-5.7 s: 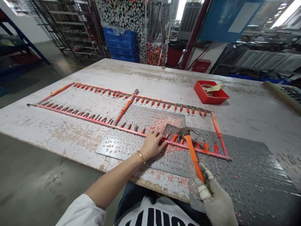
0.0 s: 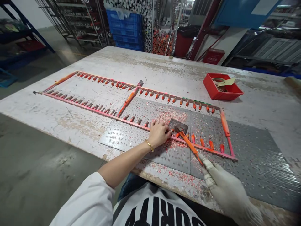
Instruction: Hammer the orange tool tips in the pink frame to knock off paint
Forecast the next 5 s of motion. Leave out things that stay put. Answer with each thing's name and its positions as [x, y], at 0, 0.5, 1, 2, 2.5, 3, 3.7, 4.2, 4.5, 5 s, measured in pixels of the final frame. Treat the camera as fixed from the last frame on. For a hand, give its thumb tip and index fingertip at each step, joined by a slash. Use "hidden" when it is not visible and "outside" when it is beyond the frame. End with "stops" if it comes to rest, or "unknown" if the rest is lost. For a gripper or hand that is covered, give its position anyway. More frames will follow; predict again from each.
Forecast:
orange-handled claw hammer: [189, 144] [190, 143] [190, 142] [193, 137] [199, 137] [205, 136] [188, 145] [188, 144] [193, 139] [188, 143]
right hand: [210, 169]/[200, 154] [210, 170]/[199, 154] [210, 170]/[200, 154] [211, 167]/[204, 151] [214, 168]/[210, 151] [218, 169]/[216, 149] [208, 169]/[197, 154] [207, 168]/[197, 153] [210, 169]/[201, 151] [205, 165]/[196, 150]

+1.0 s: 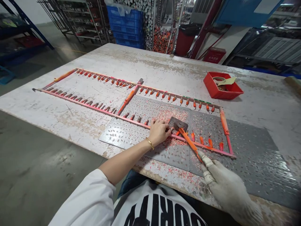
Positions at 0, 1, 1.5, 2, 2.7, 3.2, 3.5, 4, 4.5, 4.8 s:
orange-handled claw hammer: [189, 142] [192, 137] [199, 137] [204, 135] [188, 144] [188, 144] [193, 139] [187, 142] [188, 143] [203, 136]
right hand: [209, 169]/[199, 154] [210, 166]/[203, 150] [213, 167]/[209, 151] [216, 168]/[215, 149] [207, 168]/[196, 153] [206, 167]/[196, 153] [209, 168]/[200, 151] [204, 164]/[196, 150] [205, 166]/[196, 154] [211, 168]/[208, 151]

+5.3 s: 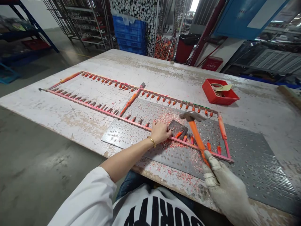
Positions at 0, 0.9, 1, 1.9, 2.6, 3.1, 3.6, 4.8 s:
orange-handled claw hammer: [198, 138] [200, 137] [188, 142] [189, 143] [195, 138] [199, 135] [201, 134] [191, 142]
right hand: [207, 167]/[202, 152] [210, 165]/[206, 150] [206, 166]/[198, 152] [206, 166]/[198, 151] [214, 164]/[206, 149] [216, 161]/[210, 146] [217, 161]/[210, 145] [210, 165]/[199, 150]

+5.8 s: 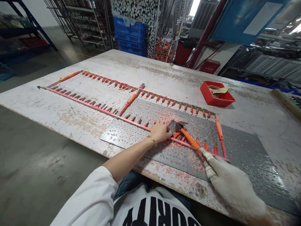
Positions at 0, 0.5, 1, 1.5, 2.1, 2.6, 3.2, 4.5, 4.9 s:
orange-handled claw hammer: [191, 140] [192, 141] [192, 145] [195, 145] [189, 147] [184, 146] [187, 143] [184, 146] [187, 143]
right hand: [210, 164]/[201, 150] [209, 163]/[202, 150] [205, 166]/[200, 155] [206, 168]/[202, 156] [200, 167]/[196, 157] [198, 166]/[190, 154] [202, 167]/[196, 155] [200, 170]/[192, 158] [200, 169]/[194, 155]

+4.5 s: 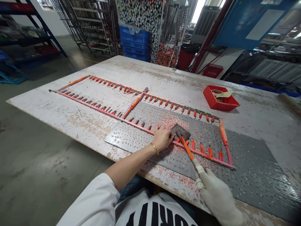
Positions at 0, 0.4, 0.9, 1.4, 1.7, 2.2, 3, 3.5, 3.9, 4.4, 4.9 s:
orange-handled claw hammer: [188, 149] [191, 147] [187, 149] [188, 152] [201, 144] [198, 150] [193, 150] [211, 166] [217, 169] [207, 162] [191, 156]
left hand: [174, 135]/[170, 139] [173, 135]/[170, 139] [173, 135]/[170, 139] [173, 135]/[170, 139] [172, 135]/[170, 139] [175, 136]/[171, 137] [172, 134]/[169, 134] [166, 141]/[164, 137] [166, 137]/[162, 135] [164, 136]/[162, 133] [172, 139]/[169, 138]
right hand: [205, 175]/[196, 162] [205, 174]/[199, 160] [203, 175]/[196, 162] [202, 175]/[196, 162] [211, 174]/[210, 158] [206, 176]/[202, 161] [201, 174]/[197, 159] [211, 192]/[214, 178] [215, 198]/[222, 181] [209, 188]/[212, 174] [203, 178]/[197, 164]

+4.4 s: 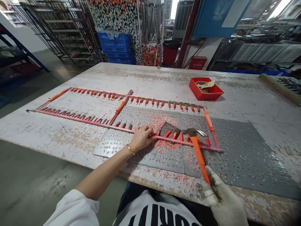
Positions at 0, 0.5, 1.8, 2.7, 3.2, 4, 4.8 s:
orange-handled claw hammer: [199, 156] [184, 152] [186, 138] [201, 128] [198, 128] [185, 139] [182, 144]
left hand: [156, 137]/[153, 135] [164, 140]/[161, 139] [163, 138]/[162, 137] [164, 139]/[162, 137] stops
right hand: [205, 182]/[206, 166] [198, 173]/[191, 159] [202, 163]/[193, 145] [210, 157]/[209, 137] [209, 157]/[206, 137] [203, 161]/[195, 147] [203, 164]/[194, 148]

